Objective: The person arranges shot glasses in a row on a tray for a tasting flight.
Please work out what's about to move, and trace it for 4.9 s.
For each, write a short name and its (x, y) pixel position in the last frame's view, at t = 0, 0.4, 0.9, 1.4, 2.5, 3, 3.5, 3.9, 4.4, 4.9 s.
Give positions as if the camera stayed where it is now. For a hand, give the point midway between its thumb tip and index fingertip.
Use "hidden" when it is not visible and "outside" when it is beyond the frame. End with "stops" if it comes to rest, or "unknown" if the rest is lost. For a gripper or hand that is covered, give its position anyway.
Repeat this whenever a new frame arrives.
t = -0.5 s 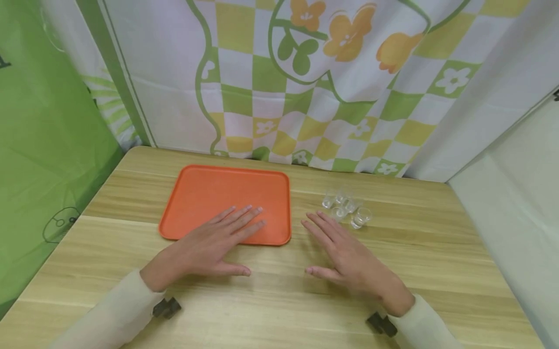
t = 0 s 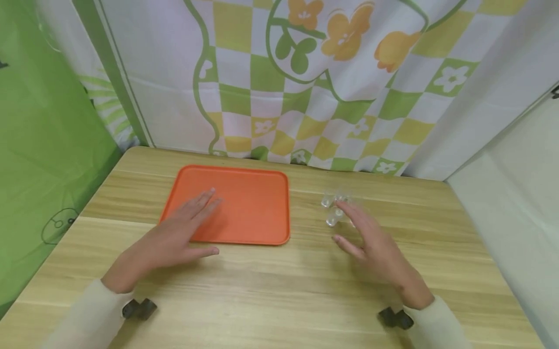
wide clear shot glass: (358, 218) (358, 218) (358, 218) (359, 218) (359, 219) (363, 225) (339, 219) (302, 209) (268, 202) (235, 199)
left hand: (226, 224) (207, 216) (191, 213) (183, 212) stops
right hand: (338, 219) (361, 206) (368, 208) (364, 213) (365, 216) (370, 218) (344, 218) (307, 207) (271, 200) (241, 194)

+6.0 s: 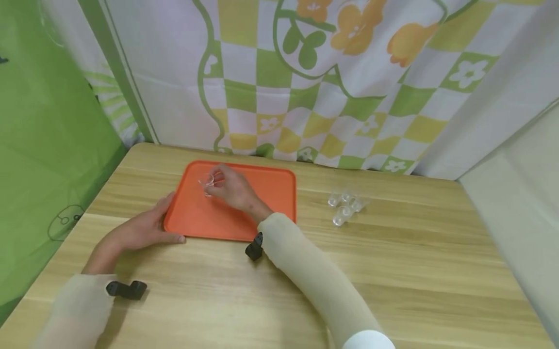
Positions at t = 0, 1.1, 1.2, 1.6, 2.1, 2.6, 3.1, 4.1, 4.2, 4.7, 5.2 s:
right hand: (212, 184) (204, 185) (203, 185) (206, 183) (220, 179) (244, 184) (275, 194) (349, 205) (353, 207) (356, 215) (351, 213)

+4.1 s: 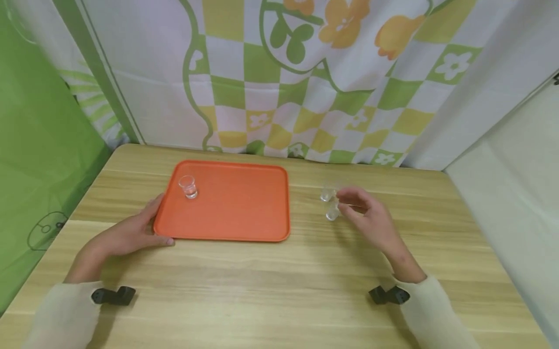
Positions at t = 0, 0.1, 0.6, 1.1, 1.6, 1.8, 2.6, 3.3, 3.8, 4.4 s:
small clear shot glass: (333, 212) (333, 212) (333, 212) (334, 212) (332, 212) (332, 212) (329, 215) (323, 212) (308, 206) (286, 200)
right hand: (341, 200) (345, 202) (348, 210) (343, 208) (339, 207) (337, 208) (334, 210) (327, 209) (311, 203) (290, 197)

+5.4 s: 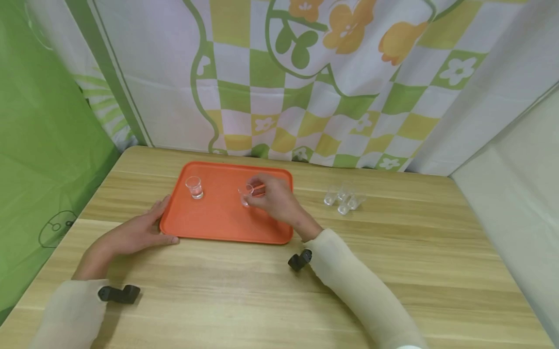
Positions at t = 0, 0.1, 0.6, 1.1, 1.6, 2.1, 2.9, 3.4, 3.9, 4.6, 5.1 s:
small clear shot glass: (245, 196) (242, 196) (225, 194) (217, 192) (214, 190) stops
right hand: (250, 192) (247, 192) (231, 190) (222, 188) (218, 186) (216, 185) (215, 187) (223, 186) (239, 187) (255, 194) (283, 193)

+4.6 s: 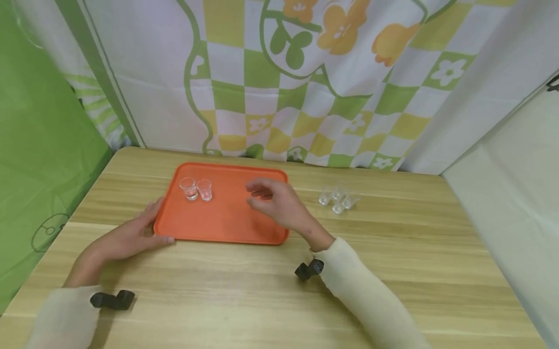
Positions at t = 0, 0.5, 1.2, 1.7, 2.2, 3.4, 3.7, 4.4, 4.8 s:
right hand: (250, 194) (278, 193) (327, 185) (356, 183) (363, 190) (358, 195) stops

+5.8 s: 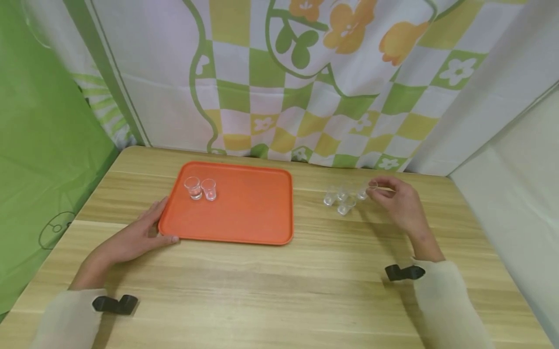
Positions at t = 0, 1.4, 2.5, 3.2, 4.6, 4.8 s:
small clear shot glass: (366, 192) (329, 187) (280, 194) (255, 197) (228, 191) (227, 191)
right hand: (370, 185) (333, 183) (283, 192) (258, 193) (232, 187) (231, 187)

